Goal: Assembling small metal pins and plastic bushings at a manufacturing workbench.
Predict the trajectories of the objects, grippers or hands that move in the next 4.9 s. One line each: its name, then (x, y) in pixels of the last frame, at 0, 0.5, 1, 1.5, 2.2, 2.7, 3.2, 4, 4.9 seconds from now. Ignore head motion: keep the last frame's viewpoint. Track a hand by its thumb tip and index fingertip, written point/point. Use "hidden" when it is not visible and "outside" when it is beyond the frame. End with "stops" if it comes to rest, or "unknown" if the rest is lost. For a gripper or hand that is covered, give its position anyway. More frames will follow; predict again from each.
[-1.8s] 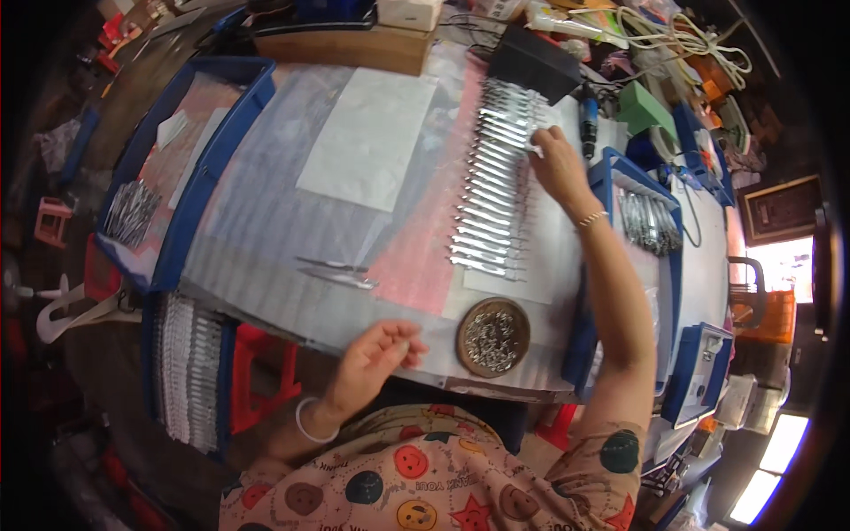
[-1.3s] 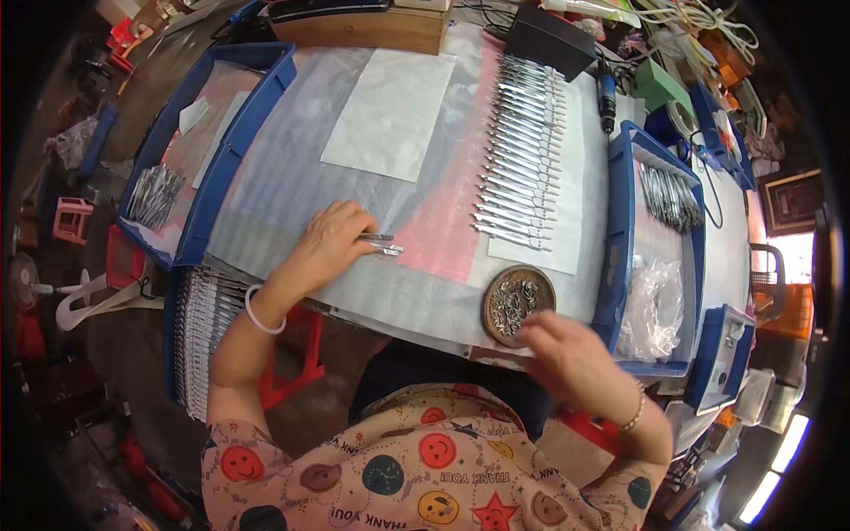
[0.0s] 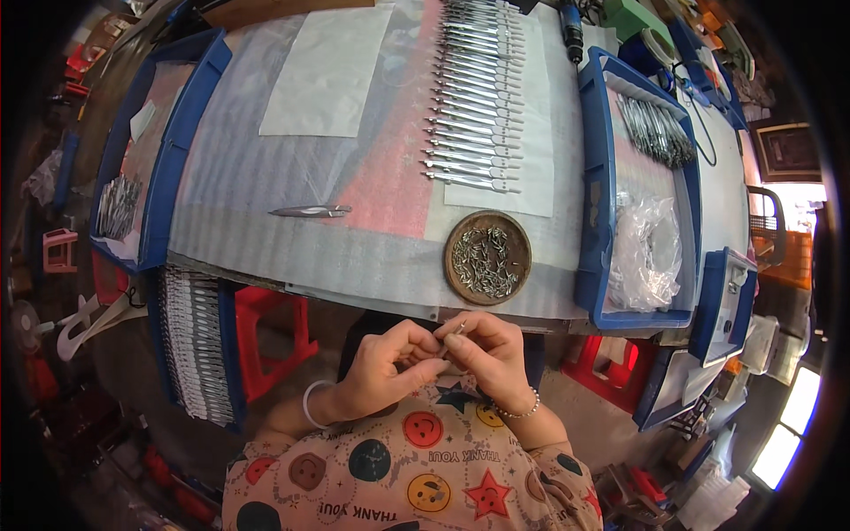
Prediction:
slim silver metal handle piece: (442, 353) (441, 359) (449, 368) (477, 388) (486, 386) (484, 367) (463, 319) (431, 333) (452, 360)
left hand: (437, 363)/(432, 346) (442, 363)/(444, 356) (449, 373)/(457, 359) (480, 390)/(486, 378) (490, 380)/(492, 371) (480, 365)/(484, 361) (432, 299)/(453, 302) (413, 314)/(443, 316) (459, 349)/(469, 339)
right hand: (453, 338)/(445, 334) (445, 334)/(439, 334) (452, 346)/(443, 345) (481, 365)/(470, 365) (489, 354)/(479, 359) (493, 338)/(485, 340) (601, 276)/(598, 248) (644, 122)/(648, 112) (508, 332)/(494, 328)

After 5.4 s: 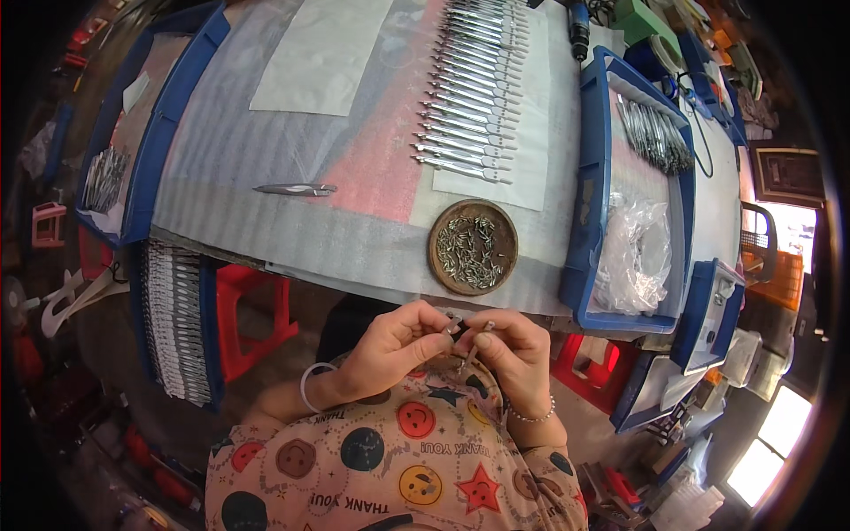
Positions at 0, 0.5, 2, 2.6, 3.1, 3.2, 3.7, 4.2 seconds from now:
slim silver metal handle piece: (441, 337) (444, 342) (453, 354) (463, 349) (467, 354) (472, 355) (471, 347) (465, 360)
slim silver metal handle piece: (474, 349) (462, 347) (458, 355) (467, 350) (472, 356) (476, 357) (474, 349) (467, 363)
left hand: (440, 340)/(451, 329) (443, 341)/(453, 333) (467, 331)/(464, 333) (480, 328)/(473, 327) (485, 333)/(479, 332) (487, 331)/(482, 331) (477, 300)/(490, 324) (479, 320)/(486, 353)
right hand: (482, 332)/(470, 320) (476, 332)/(467, 324) (471, 303)/(476, 314) (485, 298)/(490, 310) (494, 301)/(494, 311) (496, 299)/(498, 311) (501, 305)/(501, 318) (529, 329)/(533, 322)

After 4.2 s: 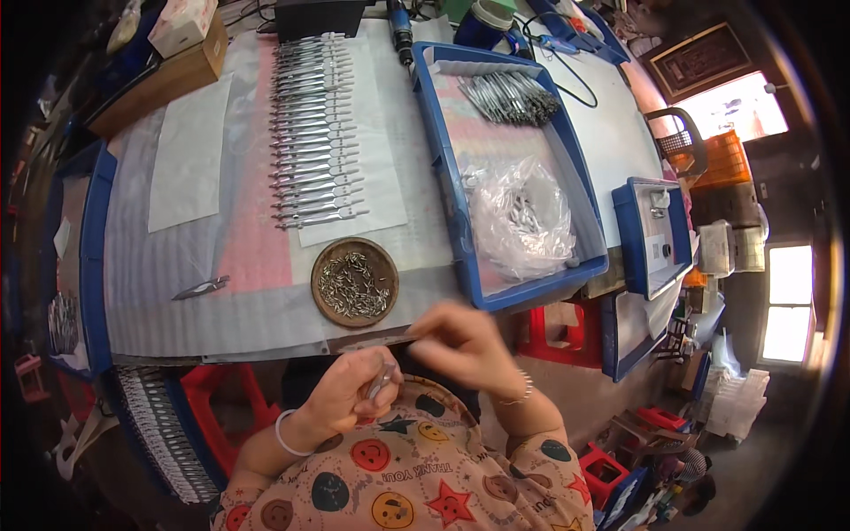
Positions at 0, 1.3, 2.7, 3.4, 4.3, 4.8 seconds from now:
slim silver metal handle piece: (377, 385) (385, 391) (369, 397) (395, 384) (386, 382) (378, 376)
left hand: (374, 345)/(395, 372) (381, 362)/(404, 387) (368, 371)/(384, 392) (384, 358)/(402, 379) (376, 356)/(399, 374) (367, 348)/(393, 365)
right hand: (426, 336)/(428, 328) (512, 233)/(519, 228) (405, 385)/(379, 365) (446, 301)/(434, 314) (382, 288)/(374, 301) unknown

